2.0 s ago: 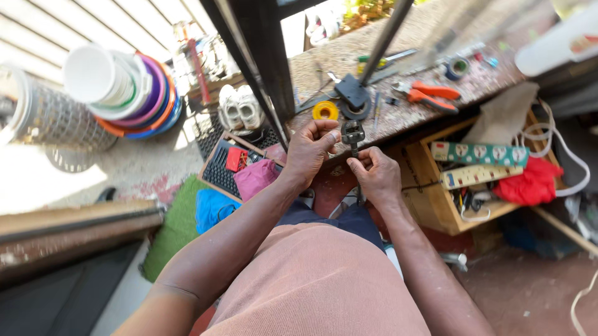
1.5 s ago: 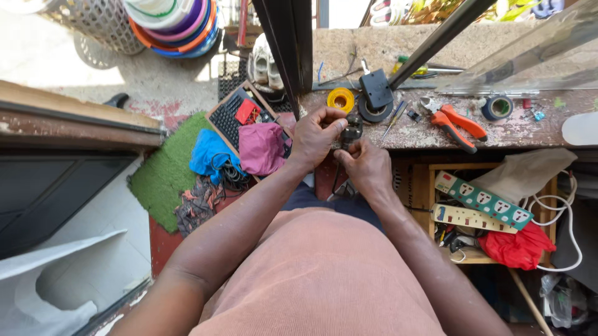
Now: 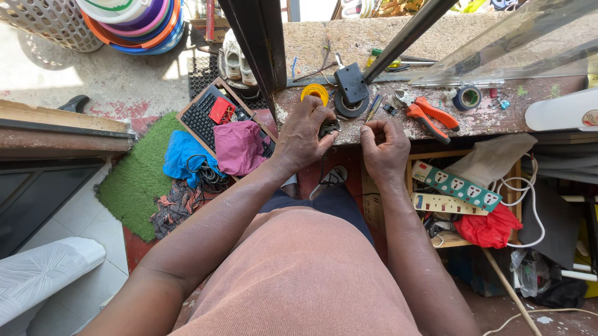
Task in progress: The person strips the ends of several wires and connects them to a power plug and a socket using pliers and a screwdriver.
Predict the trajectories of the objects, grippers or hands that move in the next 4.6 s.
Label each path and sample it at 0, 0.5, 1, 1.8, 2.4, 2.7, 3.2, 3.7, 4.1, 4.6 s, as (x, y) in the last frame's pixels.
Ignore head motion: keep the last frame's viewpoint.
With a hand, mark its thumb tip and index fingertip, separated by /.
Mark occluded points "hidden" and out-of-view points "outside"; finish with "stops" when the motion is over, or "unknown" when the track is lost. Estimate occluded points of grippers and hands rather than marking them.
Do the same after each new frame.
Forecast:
black power plug with cord: (328, 128) (312, 134) (313, 129) (312, 127) (312, 125) (313, 127) (319, 129) (323, 135) (325, 145) (325, 148)
small white fuse: hidden hidden (333, 133) hidden hidden hidden hidden hidden hidden (345, 126)
left hand: (335, 135)/(331, 115) (305, 139)/(316, 127) (332, 129)/(327, 119) (330, 125)/(332, 124) (331, 125)/(330, 126) (332, 125)/(333, 126) (337, 127)/(335, 125) (338, 134)/(340, 127) (340, 124)/(343, 131) (342, 128)/(343, 124)
right hand: (365, 127)/(368, 129) (348, 126)/(352, 126) (335, 130)/(334, 131) (352, 122)/(360, 120) (340, 122)/(345, 117) (344, 124)/(348, 122) (340, 126)/(339, 118) (343, 125)/(342, 118) (346, 130)/(343, 124) (347, 130)/(348, 121)

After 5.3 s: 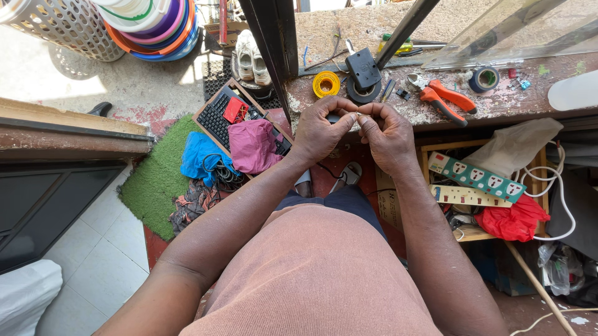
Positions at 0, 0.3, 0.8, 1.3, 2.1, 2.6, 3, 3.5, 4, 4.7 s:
black power plug with cord: (333, 119) (332, 122) (336, 134) (339, 136) (337, 121) (338, 130) (335, 130) (328, 131) (341, 131) (361, 132)
small white fuse: (356, 115) (357, 114) (355, 112) (359, 112) (361, 117) (358, 109) (352, 107) (342, 106) (351, 110) (382, 105)
left hand: (353, 118)/(354, 109) (352, 116)/(354, 111) (354, 114)/(357, 111) (356, 113)/(358, 115) (359, 120)/(361, 111) (351, 109)/(356, 110) (345, 107)/(347, 107) (336, 108)/(338, 110) (344, 111)/(345, 113) (380, 113)/(387, 104)
right hand: (360, 118)/(359, 111) (361, 118)/(361, 112) (359, 116)/(362, 109) (361, 113)/(364, 109) (366, 122)/(364, 115) (369, 123)/(368, 110) (367, 117)/(367, 105) (357, 108)/(363, 105) (363, 117)/(373, 100) (388, 114)/(385, 108)

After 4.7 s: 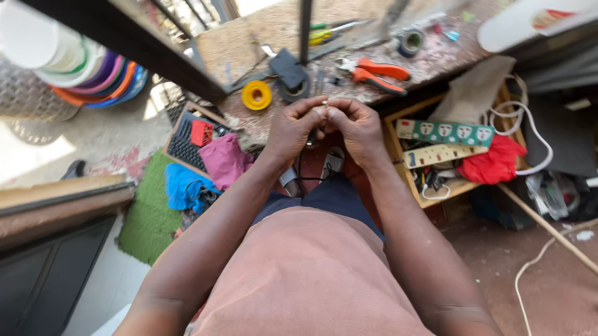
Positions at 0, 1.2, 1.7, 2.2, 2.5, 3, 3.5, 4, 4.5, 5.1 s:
black power plug with cord: (312, 136) (409, 153) (422, 154) (439, 164) (427, 160) (420, 161) (416, 154) (415, 150) (409, 149) (390, 150)
green power strip: (445, 133) (445, 133) (445, 133) (445, 133) (445, 133) (472, 144) (479, 142) (344, 155) stops
cream power strip: (444, 154) (450, 145) (482, 167) (480, 156) stops
white translucent bag: (472, 93) (472, 93) (472, 93) (499, 117) (521, 159) (520, 130) stops
left hand: (323, 114)/(329, 102) (428, 130)/(426, 135) (442, 133)/(440, 138) (460, 146)/(457, 151) (448, 144)/(444, 147) (442, 142)/(438, 146) (434, 137)/(431, 142) (431, 134)/(426, 139) (424, 133)/(422, 138) (406, 133)/(404, 137)
right hand: (333, 113)/(330, 107) (418, 154)/(425, 156) (470, 162)/(487, 161) (474, 134)/(483, 133) (516, 158)/(524, 165) (464, 160)/(472, 161) (413, 164)/(419, 153) (420, 133)/(426, 134) (401, 131)/(407, 134) (411, 125)/(404, 133)

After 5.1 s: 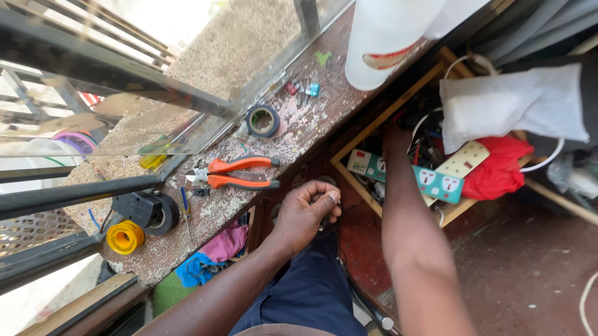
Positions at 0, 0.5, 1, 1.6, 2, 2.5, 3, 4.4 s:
black power plug with cord: (324, 222) (292, 229) (259, 239) (159, 230) (162, 210) (182, 205) hidden (183, 232)
small white fuse: hidden hidden (257, 225) (116, 233) (126, 221) (137, 205) (131, 217) hidden
red-handled pliers: hidden (375, 136) (348, 239) (151, 244) (142, 245) (164, 236) (169, 236) (172, 238)
left hand: (337, 195)/(340, 197) (299, 209)/(305, 205) (247, 229)/(257, 216) (107, 241)/(112, 231) (110, 219)/(116, 212) (136, 214)/(137, 200) (132, 226)/(130, 213) (133, 230)/(152, 234)
right hand: (393, 119)/(390, 128) (376, 157)/(369, 156) (329, 263)/(345, 235) (161, 274)/(156, 243) (150, 274)/(148, 245) (170, 264)/(173, 236) (177, 262)/(183, 250) (183, 265)/(191, 258)

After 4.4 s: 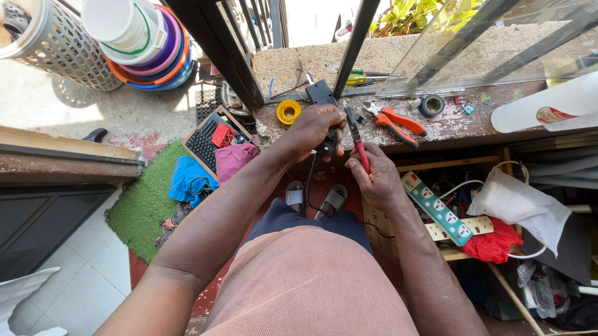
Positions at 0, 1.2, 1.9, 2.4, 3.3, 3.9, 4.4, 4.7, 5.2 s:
black power plug with cord: (328, 145) (330, 142) (324, 89) outside outside (281, 24) stops
red-handled pliers: (357, 138) (365, 132) (390, 138) outside (326, 84) (375, 122) (369, 130) (371, 129) (371, 120)
left hand: (343, 112)/(345, 126) (325, 106)/(335, 119) (284, 54)/(305, 65) (254, 21)/(273, 33) (238, 48)/(243, 51) (337, 104)/(341, 98) (358, 105)/(349, 101) (358, 103)/(352, 99) (361, 93)/(349, 103)
right hand: (350, 162)/(349, 162) (334, 160)/(344, 147) (357, 155)/(358, 149) (336, 26)/(341, 19) (308, 106)/(307, 97) (359, 146)/(364, 128) (359, 149)/(356, 146) (363, 145)/(357, 148) (361, 142)/(355, 140)

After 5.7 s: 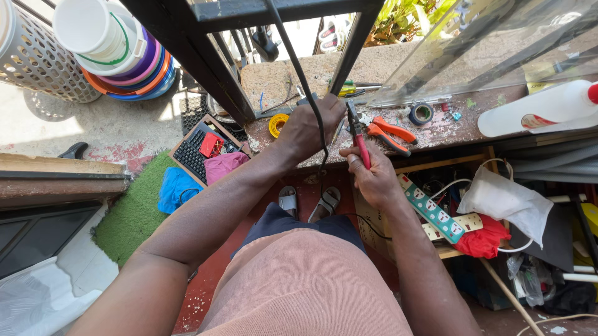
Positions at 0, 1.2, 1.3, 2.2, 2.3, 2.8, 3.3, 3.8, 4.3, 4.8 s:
small white fuse: hidden hidden hidden hidden hidden (340, 126) (342, 135) (346, 137) hidden hidden
red-handled pliers: (358, 134) (353, 128) (355, 128) (352, 130) (353, 135) (356, 151) (364, 144) (357, 146) stops
left hand: (340, 112)/(336, 110) (345, 112)/(336, 114) (341, 111)/(332, 120) (347, 120)/(351, 125) (345, 126)/(346, 126) (337, 133)/(337, 129) (342, 140)/(338, 136) (343, 142)/(338, 135) (342, 137)/(340, 132) (351, 144)/(346, 131)
right hand: (349, 156)/(342, 153) (350, 156)/(342, 153) (348, 156)/(341, 151) (357, 152)/(372, 150) (358, 159)/(375, 153) (357, 177)/(370, 148) (350, 170)/(367, 141) (355, 142)/(362, 137) (357, 130)/(349, 142) (360, 126)/(357, 146)

